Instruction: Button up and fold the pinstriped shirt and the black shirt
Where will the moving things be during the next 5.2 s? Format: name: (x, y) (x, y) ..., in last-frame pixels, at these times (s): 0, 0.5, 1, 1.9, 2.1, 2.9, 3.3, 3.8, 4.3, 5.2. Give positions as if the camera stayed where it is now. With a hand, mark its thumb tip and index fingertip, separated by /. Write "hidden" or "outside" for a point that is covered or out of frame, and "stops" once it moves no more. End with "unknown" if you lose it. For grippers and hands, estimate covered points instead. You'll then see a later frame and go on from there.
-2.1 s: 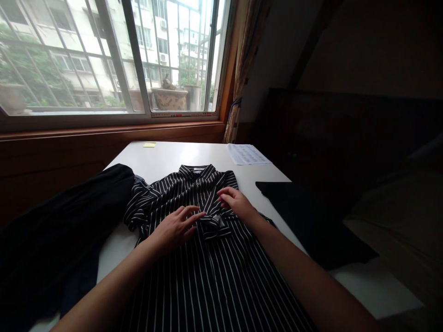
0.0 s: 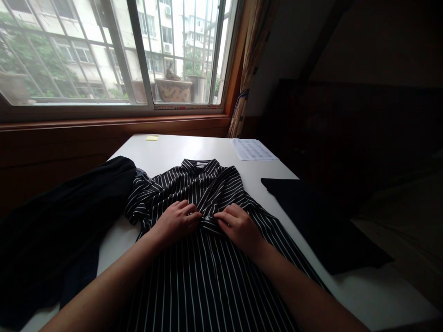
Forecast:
left hand: (198, 222)/(202, 217) (197, 215)/(198, 214) (199, 214)/(199, 216) (202, 220)/(202, 221) (201, 220)/(202, 221) (201, 230)/(203, 224) (203, 228)/(203, 223) (202, 225)/(205, 222) (201, 223)/(205, 223) (200, 221)/(203, 222)
right hand: (219, 219)/(214, 218) (216, 219)/(213, 219) (211, 222)/(203, 220) (210, 221)/(208, 222) (212, 221)/(209, 222) (212, 222)/(206, 212) (211, 223)/(209, 222) (210, 224)/(210, 225) (210, 225)/(209, 225) (208, 228)/(205, 222)

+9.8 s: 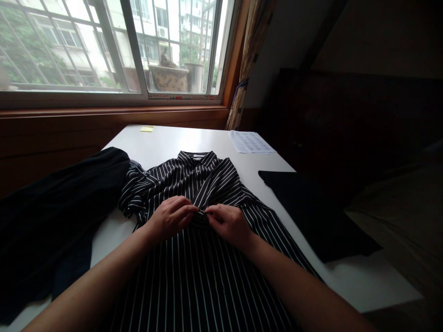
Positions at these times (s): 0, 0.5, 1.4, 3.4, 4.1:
black pinstriped shirt: (205, 246) (205, 247) (205, 247) (207, 239) (208, 236)
left hand: (192, 213)/(197, 211) (193, 212)/(198, 210) (189, 210)/(194, 209) (189, 209)/(193, 194) (193, 217)/(194, 197)
right hand: (208, 216)/(205, 213) (208, 217)/(205, 215) (212, 212)/(209, 214) (277, 177)/(279, 171) (246, 206)/(244, 193)

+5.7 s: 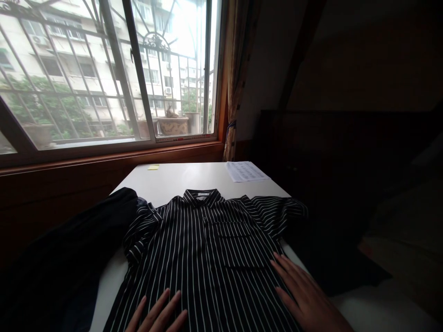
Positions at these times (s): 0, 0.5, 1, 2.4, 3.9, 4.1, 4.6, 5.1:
black pinstriped shirt: (210, 281) (210, 287) (211, 297) (207, 279) (210, 261) (211, 258) (211, 258) (211, 254)
right hand: (278, 290)/(270, 262) (284, 286)/(279, 280) (280, 249)/(279, 253) (289, 218)/(294, 216) (300, 214)/(306, 219) (308, 215)/(318, 225) (324, 218)/(323, 218) (322, 215)/(316, 214)

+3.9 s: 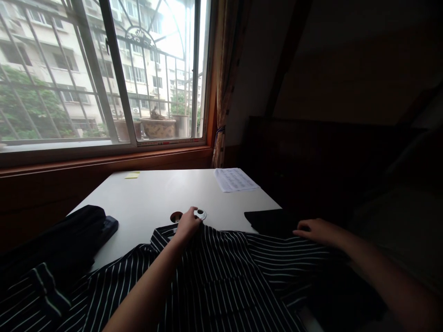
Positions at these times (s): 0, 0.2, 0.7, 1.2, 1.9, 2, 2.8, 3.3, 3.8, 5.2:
black pinstriped shirt: (194, 309) (195, 305) (195, 303) (195, 300) (189, 308) (189, 308) (189, 308) (189, 308) (192, 324) (191, 325)
left hand: (200, 220)/(198, 210) (195, 216)/(193, 210) (197, 217)/(198, 209) (190, 222)/(193, 209) (155, 261)/(160, 241) (155, 256)/(158, 237) (173, 247)/(172, 230) (168, 244)/(167, 229) (164, 246)/(166, 231) (172, 241)/(173, 239)
right hand: (293, 231)/(299, 235) (302, 233)/(312, 242) (318, 235)/(316, 234) (314, 231)/(309, 229) (198, 243)/(199, 227) (200, 242)/(200, 226) (211, 242)/(211, 224) (256, 219)/(253, 211) (331, 250)/(337, 247) (299, 237)/(294, 231)

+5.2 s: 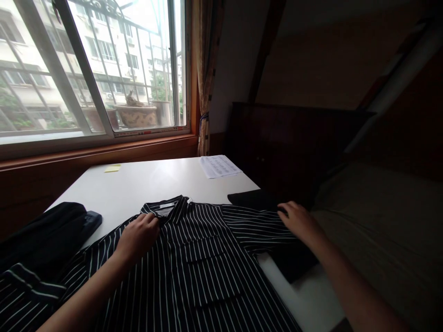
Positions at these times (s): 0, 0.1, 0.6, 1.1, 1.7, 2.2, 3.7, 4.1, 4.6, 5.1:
left hand: (158, 227)/(159, 226) (172, 228)/(177, 225) (203, 227)/(202, 211) (205, 212)/(202, 201) (184, 197)/(188, 193) (182, 197)/(182, 197) (210, 217)/(208, 203) (210, 218)/(209, 204) (186, 261)/(193, 238) (149, 242)/(148, 226)
right hand: (271, 211)/(267, 206) (254, 212)/(250, 205) unknown

